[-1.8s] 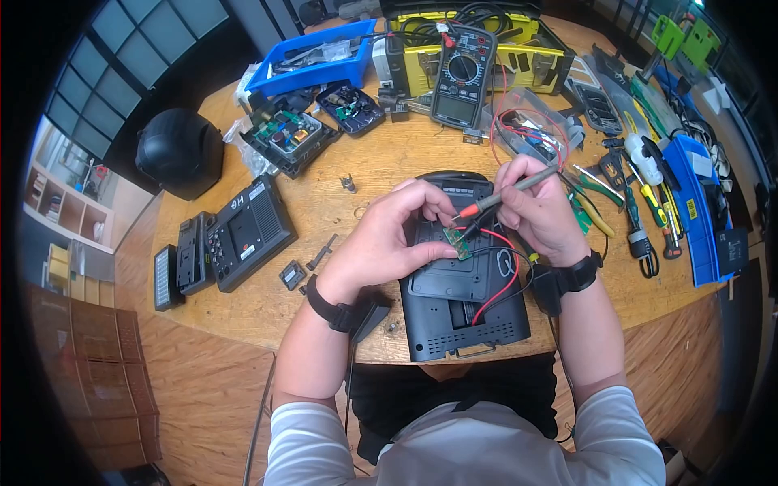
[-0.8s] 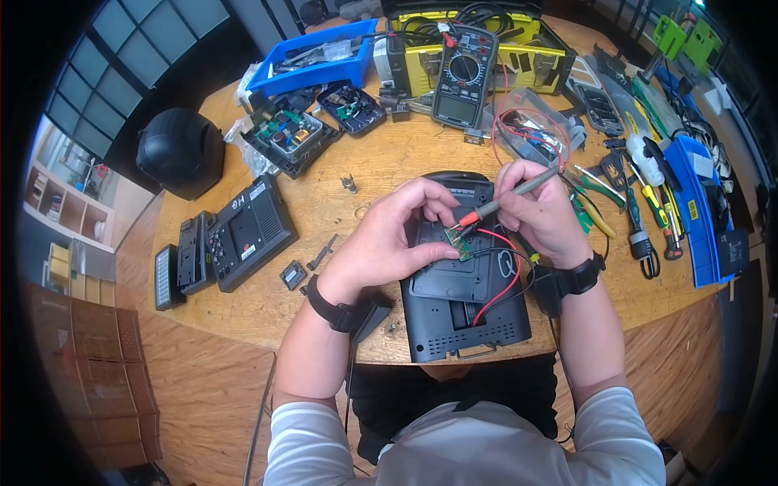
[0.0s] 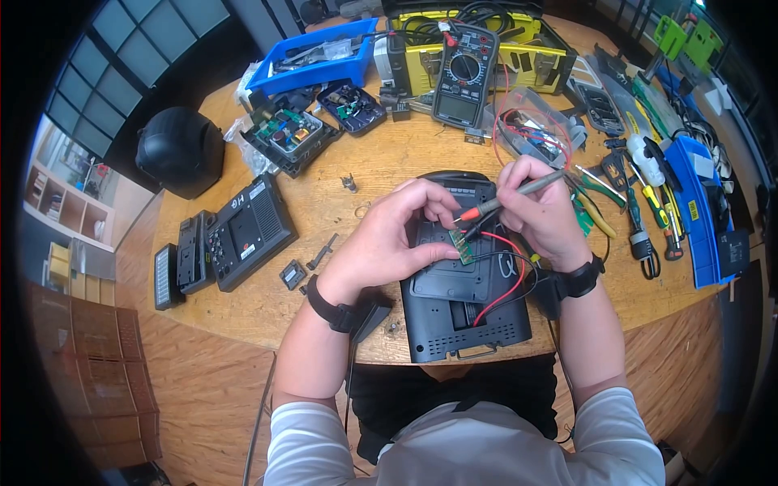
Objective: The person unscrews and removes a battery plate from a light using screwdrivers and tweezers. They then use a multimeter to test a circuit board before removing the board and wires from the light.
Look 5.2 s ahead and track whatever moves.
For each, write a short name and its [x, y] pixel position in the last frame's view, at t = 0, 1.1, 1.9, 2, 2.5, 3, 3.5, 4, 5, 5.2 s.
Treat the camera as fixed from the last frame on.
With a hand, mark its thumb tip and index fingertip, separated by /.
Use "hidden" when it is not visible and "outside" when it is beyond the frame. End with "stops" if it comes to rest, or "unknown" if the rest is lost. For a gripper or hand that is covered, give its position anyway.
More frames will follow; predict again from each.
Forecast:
pair of multimeter probes: [503, 199] [536, 206] [552, 232] [552, 232] hidden hidden hidden hidden hidden hidden
small green circuit board with wires: [462, 247] [452, 209] [442, 206] [443, 209] [453, 212] [436, 213] [437, 228] [431, 206] [400, 195] [402, 196]
black battery plate: [449, 270] [449, 270] [449, 270] [449, 270] [443, 255] [414, 189] [422, 207] [424, 217] [413, 231] [411, 234]
left hand: [457, 259]/[455, 211] [444, 208]/[441, 204] [432, 201]/[434, 194] [433, 203]/[433, 193] [442, 222]/[438, 196] [421, 221]/[412, 206] [418, 227]/[412, 227] [402, 218]/[402, 209] [395, 214]/[390, 207] [396, 214]/[390, 207]
right hand: [499, 190]/[512, 189] [525, 192]/[531, 161] [540, 183]/[565, 157] [525, 178]/[547, 155] [466, 200]/[465, 173] [475, 178]/[440, 148] [486, 184]/[454, 144] [489, 198]/[457, 164] [446, 223]/[436, 168] [440, 221]/[430, 169]

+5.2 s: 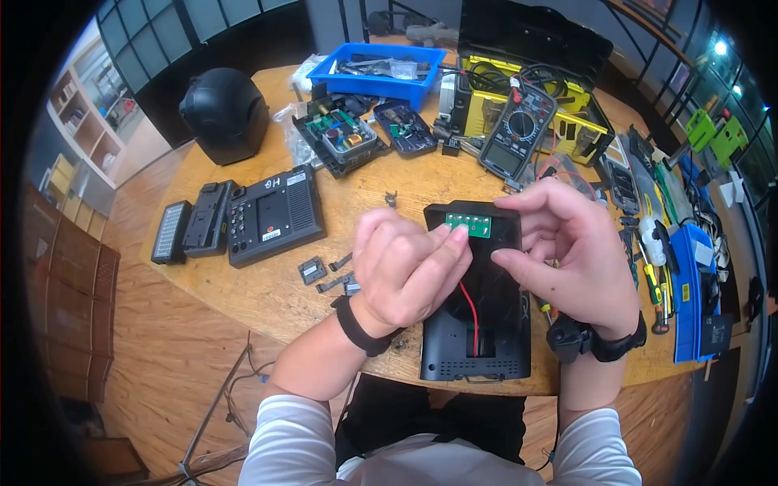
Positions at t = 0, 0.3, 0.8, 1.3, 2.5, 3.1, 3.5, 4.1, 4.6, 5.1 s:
small green circuit board with wires: [468, 226] [481, 214] [479, 221] [478, 212] [475, 216] [479, 270] [481, 274] [474, 231] [492, 217] [488, 219]
left hand: [455, 240]/[460, 232] [453, 227]/[470, 214] [456, 235]/[467, 216] [458, 222]/[465, 211] [459, 230]/[460, 216] [465, 282]/[469, 271] [466, 286]/[470, 276] [464, 247]/[463, 243] [466, 228]/[478, 215] [464, 231]/[478, 211]
right hand: [501, 255]/[503, 210] [508, 245]/[510, 200] [507, 246]/[509, 208] [501, 230]/[503, 195] [499, 233]/[501, 198] [530, 258]/[535, 222] [520, 272]/[527, 239] [506, 255]/[512, 221] [514, 235]/[518, 201] [510, 237]/[515, 204]

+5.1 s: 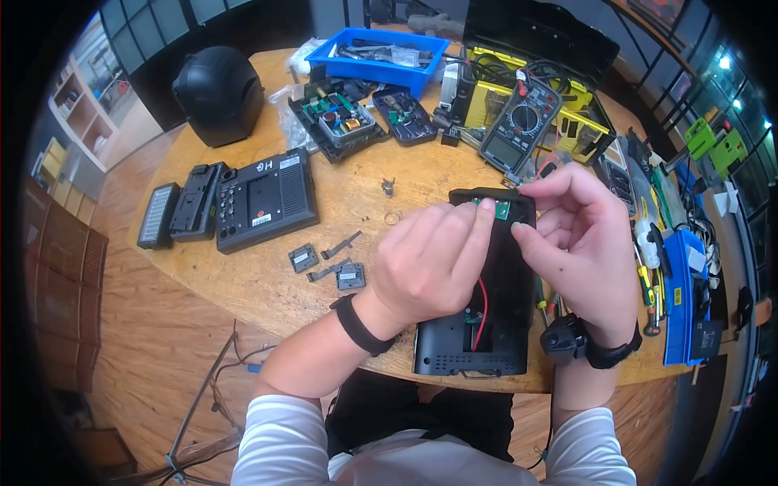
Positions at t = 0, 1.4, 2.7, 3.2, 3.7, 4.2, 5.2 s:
black battery plate: [500, 255] [500, 247] [500, 247] [500, 252] [500, 251] [496, 256] [503, 237]
left hand: [469, 222]/[487, 201] [487, 220]/[476, 185] [478, 218]/[472, 201] [478, 219]/[480, 206] [477, 219]/[476, 206] [472, 212]/[474, 197] [449, 211]/[473, 194]
right hand: [520, 230]/[526, 196] [512, 204]/[520, 181] [511, 215]/[515, 185] [511, 218]/[515, 189] [509, 215]/[516, 188] [513, 210]/[519, 198] [504, 266]/[522, 194]

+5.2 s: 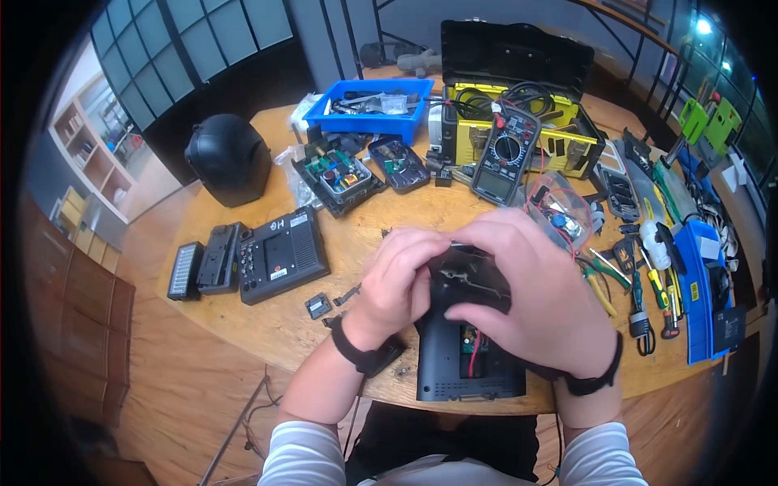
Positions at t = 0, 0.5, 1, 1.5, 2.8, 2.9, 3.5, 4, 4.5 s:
black battery plate: [469, 277] [476, 304] [479, 310] [469, 311] [492, 297] [492, 296] [513, 262] [512, 274] [481, 296]
left hand: [428, 257]/[441, 241] [456, 276]/[427, 244] [459, 281]/[440, 241] [454, 277]/[438, 235] [456, 264]/[451, 236] [456, 263]/[452, 236] [454, 263]/[459, 232] [456, 258]/[465, 232] [453, 257]/[454, 245]
right hand: [468, 304]/[467, 241] [525, 358]/[522, 302] [529, 353]/[532, 310] [512, 366]/[511, 315] [559, 329]/[539, 296] [559, 329]/[539, 296] [562, 290]/[552, 233] [558, 294]/[558, 233] [533, 305]/[538, 294]

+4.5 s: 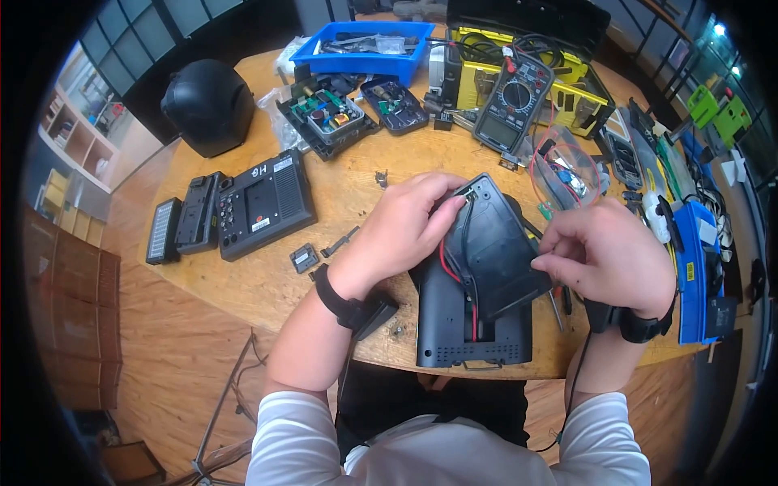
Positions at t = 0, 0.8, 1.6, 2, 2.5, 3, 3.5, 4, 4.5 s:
small green circuit board with wires: [468, 198] [464, 202] [492, 189] [507, 191] [480, 194] [462, 196] [464, 208] stops
black battery plate: [492, 249] [484, 253] [485, 238] [499, 240] [492, 233] [467, 255] stops
left hand: [461, 204]/[462, 190] [456, 202]/[455, 196] [465, 190]/[474, 172] [477, 191]/[492, 176] [478, 197]/[495, 185] [452, 188]/[449, 185] [455, 200]/[454, 198] [430, 188]/[422, 195] [387, 255]/[381, 238]
right hand: [550, 264]/[555, 252] [509, 233]/[506, 215] [498, 277]/[500, 255] [502, 270]/[514, 245] [476, 308]/[487, 292] [504, 270]/[518, 266] [490, 257]/[475, 226] stops

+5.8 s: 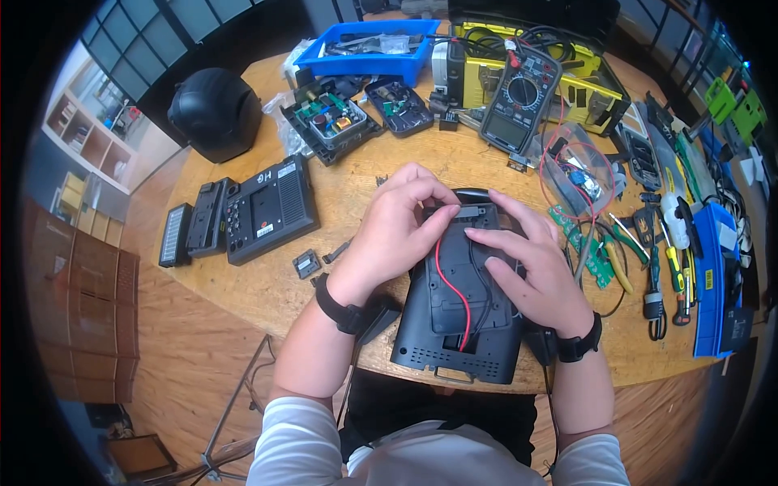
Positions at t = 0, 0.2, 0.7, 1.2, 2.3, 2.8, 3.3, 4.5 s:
left hand: [450, 211]/[451, 206] [453, 209]/[449, 207] [445, 197]/[442, 213] [451, 209]/[447, 215] [360, 221]/[359, 212] [382, 205]/[378, 203] [414, 204]/[409, 203] [432, 219]/[440, 214]

